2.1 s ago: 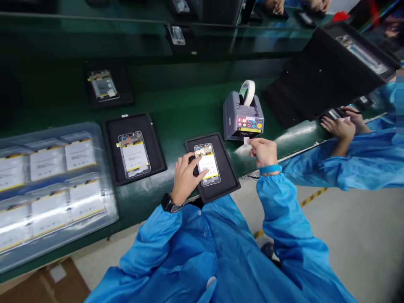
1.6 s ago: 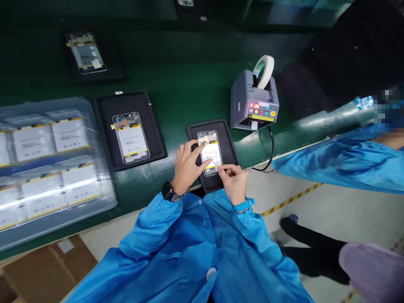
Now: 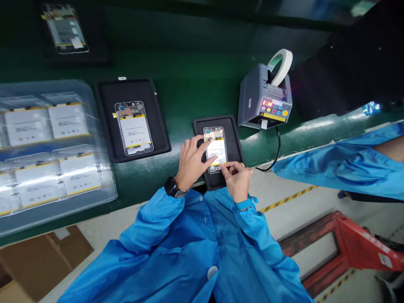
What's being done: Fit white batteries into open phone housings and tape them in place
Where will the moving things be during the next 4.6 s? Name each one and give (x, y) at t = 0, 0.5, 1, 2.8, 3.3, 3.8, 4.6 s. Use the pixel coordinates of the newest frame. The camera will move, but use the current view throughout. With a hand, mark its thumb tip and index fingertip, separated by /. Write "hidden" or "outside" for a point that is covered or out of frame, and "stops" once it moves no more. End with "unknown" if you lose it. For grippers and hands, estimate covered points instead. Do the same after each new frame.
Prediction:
black tray: (218, 151) (218, 151) (220, 151) (177, 35) stops
open phone housing with battery: (215, 149) (215, 149) (216, 149) (169, 27) stops
black tray: hidden hidden hidden outside outside outside (207, 148)
open phone housing: hidden hidden hidden outside outside outside (216, 151)
white battery: hidden hidden hidden hidden hidden (158, 162) (216, 153)
left hand: (215, 156)/(212, 143) (215, 157)/(212, 142) (223, 164)/(213, 139) unknown
right hand: (221, 164)/(223, 168) (223, 157)/(229, 161) (240, 169)/(246, 156) outside unknown

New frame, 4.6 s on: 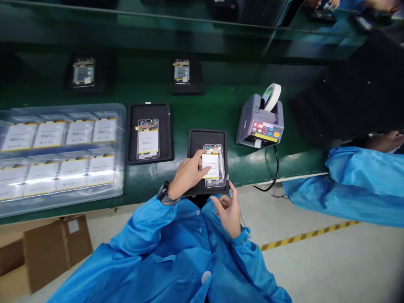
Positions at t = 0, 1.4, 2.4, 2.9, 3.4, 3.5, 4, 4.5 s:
piece of white tape: (258, 143) (258, 143) (258, 143) (258, 143) (258, 143) (258, 144) (257, 145) (218, 180)
right hand: (214, 196)/(227, 181) (216, 155)/(221, 160) (213, 155)/(221, 159) (219, 152)/(226, 157) (258, 142)/(263, 150) (257, 142)/(263, 150) (257, 141)/(263, 149) (221, 177)/(222, 181)

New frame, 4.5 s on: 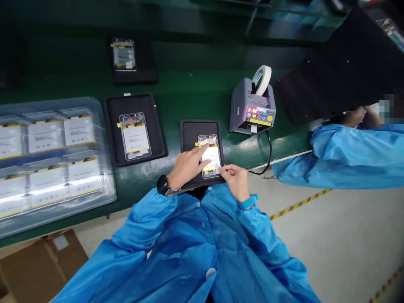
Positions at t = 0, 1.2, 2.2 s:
left hand: (208, 160)/(207, 144) (209, 161)/(207, 144) (214, 168)/(204, 146)
right hand: (220, 166)/(221, 170) (216, 169)/(217, 174) (218, 179)/(223, 165)

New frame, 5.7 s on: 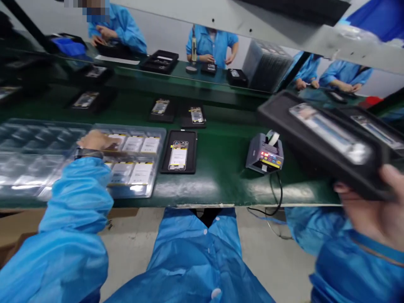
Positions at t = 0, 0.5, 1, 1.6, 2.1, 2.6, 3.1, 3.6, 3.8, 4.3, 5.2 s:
black tray: (323, 139) (229, 181) (219, 176) stops
open phone housing: (330, 133) (232, 181) (223, 179) stops
white battery: (114, 142) (110, 137) (203, 171) (223, 182) stops
left hand: (128, 134)/(104, 138) (123, 124)/(107, 128) (200, 168)/(197, 158) (221, 178)/(221, 164) (220, 186)/(221, 166) (222, 183)/(222, 166) (222, 184)/(222, 166) (222, 183)/(221, 168) stops
right hand: (363, 169)/(350, 164) (228, 203)/(235, 198) (231, 201)/(236, 195) (225, 199)/(232, 179) (227, 194)/(231, 180) (226, 172)/(232, 177) (223, 168)/(232, 175) (226, 173)/(233, 176) (225, 174)/(233, 177) (223, 173)/(232, 175) (225, 174)/(231, 174)

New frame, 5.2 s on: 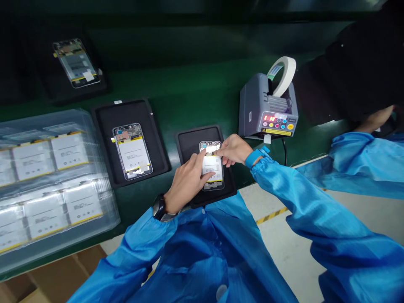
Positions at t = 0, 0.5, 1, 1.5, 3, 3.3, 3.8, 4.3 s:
open phone housing: (211, 165) (212, 166) (215, 184) (207, 199) (208, 201) (208, 204) (209, 196) (205, 181)
white battery: (212, 168) (211, 169) (216, 190) (207, 207) (208, 210) (208, 213) (209, 201) (205, 185)
left hand: (211, 172)/(206, 153) (210, 162)/(201, 159) (219, 182)/(209, 172) (208, 189)/(204, 183) (211, 193)/(210, 190) (211, 196)/(210, 194) (213, 182)/(209, 179) (213, 165)/(206, 163)
right hand: (212, 156)/(220, 157) (220, 167)/(220, 160) (221, 175)/(217, 159) (213, 192)/(211, 178) (214, 195)/(213, 188) (214, 196)/(215, 194) (218, 182)/(217, 179) (270, 136)/(273, 147)

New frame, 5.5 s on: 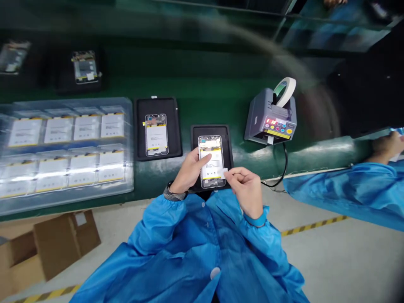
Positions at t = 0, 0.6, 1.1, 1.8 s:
piece of white tape: (224, 173) (216, 174) (216, 176) hidden
right hand: (226, 172)/(228, 177) (218, 173)/(220, 178) (217, 174)/(227, 169) (214, 168)/(219, 165)

